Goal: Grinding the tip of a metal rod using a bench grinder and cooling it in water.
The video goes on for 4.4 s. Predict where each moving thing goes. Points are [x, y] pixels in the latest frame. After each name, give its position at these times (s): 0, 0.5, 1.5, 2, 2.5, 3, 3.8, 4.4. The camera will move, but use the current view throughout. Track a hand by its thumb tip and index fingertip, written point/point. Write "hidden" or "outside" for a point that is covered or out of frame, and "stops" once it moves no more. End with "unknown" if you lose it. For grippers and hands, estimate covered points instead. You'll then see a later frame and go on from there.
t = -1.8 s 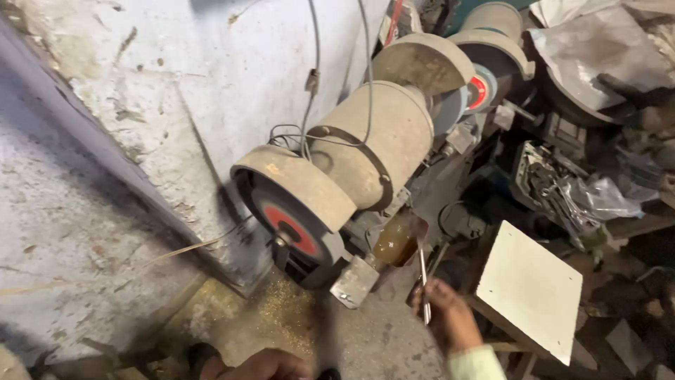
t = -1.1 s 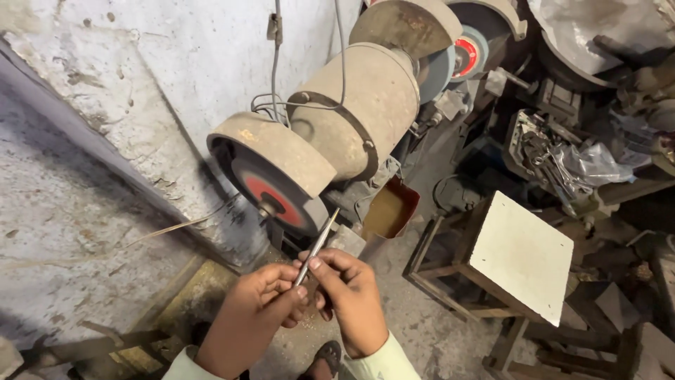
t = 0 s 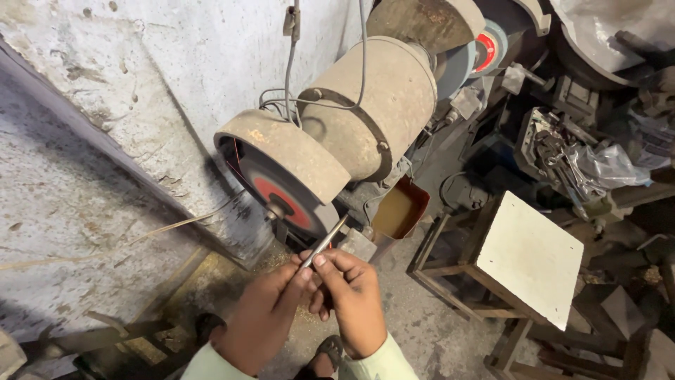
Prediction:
left hand: [306, 274]/[312, 286] [311, 274]/[323, 278] [306, 286]/[314, 280] [312, 275]/[315, 265] [309, 278]/[313, 264] [311, 273]/[311, 258] [310, 281]/[315, 273] [309, 272]/[313, 287]
right hand: [320, 258]/[304, 263] [322, 258]/[300, 263] [317, 271]/[296, 276] [321, 261]/[300, 265] [317, 266]/[296, 272] [317, 260]/[297, 265] [321, 258]/[309, 271] [319, 257]/[300, 264]

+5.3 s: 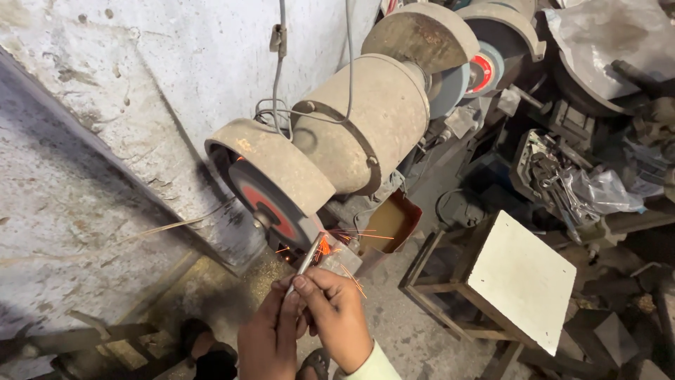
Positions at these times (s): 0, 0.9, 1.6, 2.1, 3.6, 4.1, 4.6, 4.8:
thin steel rod: [305, 264] [313, 258] [310, 261] [312, 254] [312, 258] [307, 263] [303, 260] [308, 298]
left hand: [292, 294]/[295, 275] [294, 285]/[297, 264] [292, 293]/[290, 274] [295, 282]/[298, 268] [295, 289]/[290, 269] [292, 293]/[293, 276] [290, 293]/[291, 278] [296, 316]/[300, 289]
right hand: [301, 280]/[284, 288] [304, 270]/[285, 279] [303, 275]/[292, 294] [305, 268]/[285, 276] [306, 271]/[289, 285] [301, 278]/[287, 289] [299, 278]/[282, 287] [306, 311]/[298, 305]

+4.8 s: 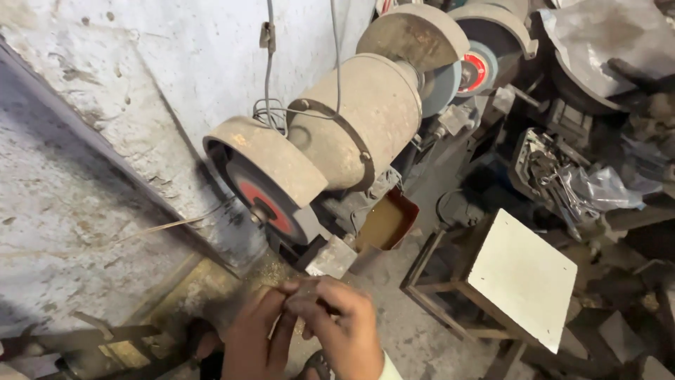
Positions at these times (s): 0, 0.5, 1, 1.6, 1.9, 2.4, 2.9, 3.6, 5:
thin steel rod: [303, 293] [348, 305] [330, 288] [423, 239] [405, 228] [399, 226] [354, 319] [340, 319] [309, 252]
left hand: [291, 311]/[295, 285] [324, 321]/[321, 299] [321, 333]/[339, 315] [278, 357]/[287, 333] [249, 375]/[250, 363] [242, 364]/[245, 360] [299, 353]/[293, 355] [304, 363]/[294, 350] [289, 278]/[299, 276]
right hand: [301, 306]/[293, 300] [339, 317]/[343, 302] [322, 317]/[329, 298] [427, 263]/[420, 257] [415, 232]/[418, 221] [408, 226]/[411, 223] [349, 338]/[337, 332] [317, 349]/[304, 331] [302, 265]/[288, 271]

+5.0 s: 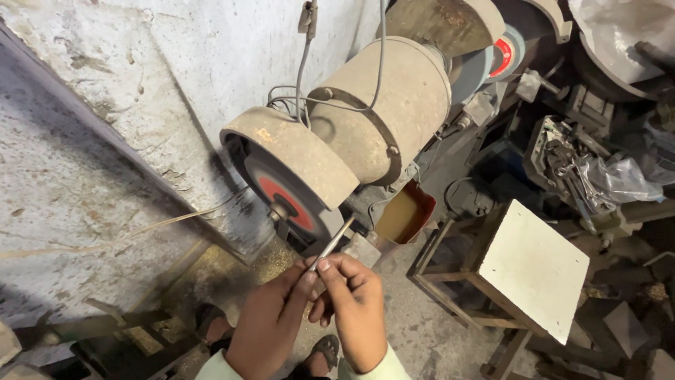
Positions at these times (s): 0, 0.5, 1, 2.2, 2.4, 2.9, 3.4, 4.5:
left hand: [310, 275]/[319, 272] [310, 276]/[315, 253] [310, 277]/[311, 268] stops
right hand: [323, 262]/[307, 267] [323, 262]/[304, 265] [320, 265]/[303, 270] [320, 265]/[308, 281] [321, 263]/[310, 278] [318, 267]/[306, 282] [314, 272]/[297, 279] [315, 268]/[304, 280]

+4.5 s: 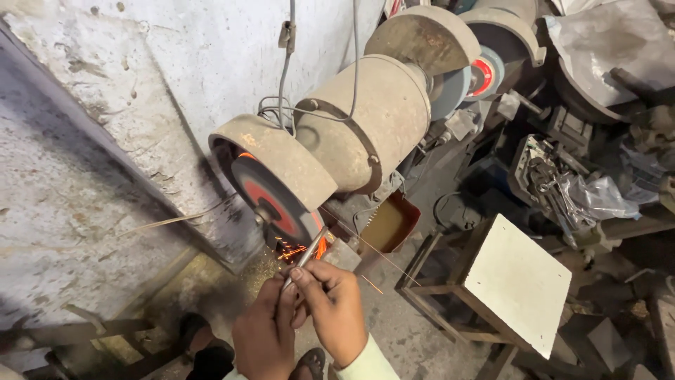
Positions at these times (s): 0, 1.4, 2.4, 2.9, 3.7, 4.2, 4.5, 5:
left hand: [288, 285]/[289, 271] [290, 284]/[295, 279] [285, 296]/[289, 287] [288, 289]/[290, 280] [286, 294]/[288, 286] [283, 296]/[288, 291] [286, 292]/[290, 281] [286, 291]/[285, 282]

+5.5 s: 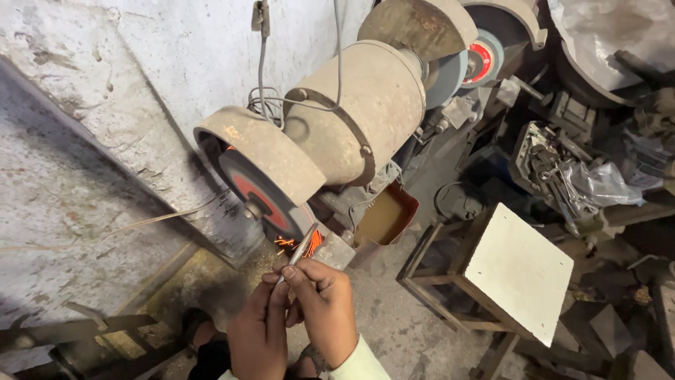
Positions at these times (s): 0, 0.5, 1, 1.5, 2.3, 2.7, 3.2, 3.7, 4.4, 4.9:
thin steel rod: [296, 255] [302, 255] [299, 278] [403, 213] [391, 218] [391, 298] [331, 294] [303, 262] [301, 248] [299, 249]
left hand: [280, 287]/[279, 276] [282, 283]/[281, 271] [295, 297]/[298, 298] [250, 325]/[231, 301] [256, 327]/[247, 308] [279, 322]/[273, 308] [305, 350]/[298, 330] [282, 300]/[294, 290] [280, 282]/[297, 284] [282, 281]/[298, 269]
right hand: [289, 271]/[276, 276] [295, 267]/[278, 270] [302, 283]/[282, 274] [410, 214]/[414, 212] [395, 217]/[399, 214] [386, 313]/[376, 303] [323, 317]/[309, 311] [292, 282]/[280, 278] [292, 266]/[276, 268] [293, 266]/[273, 269]

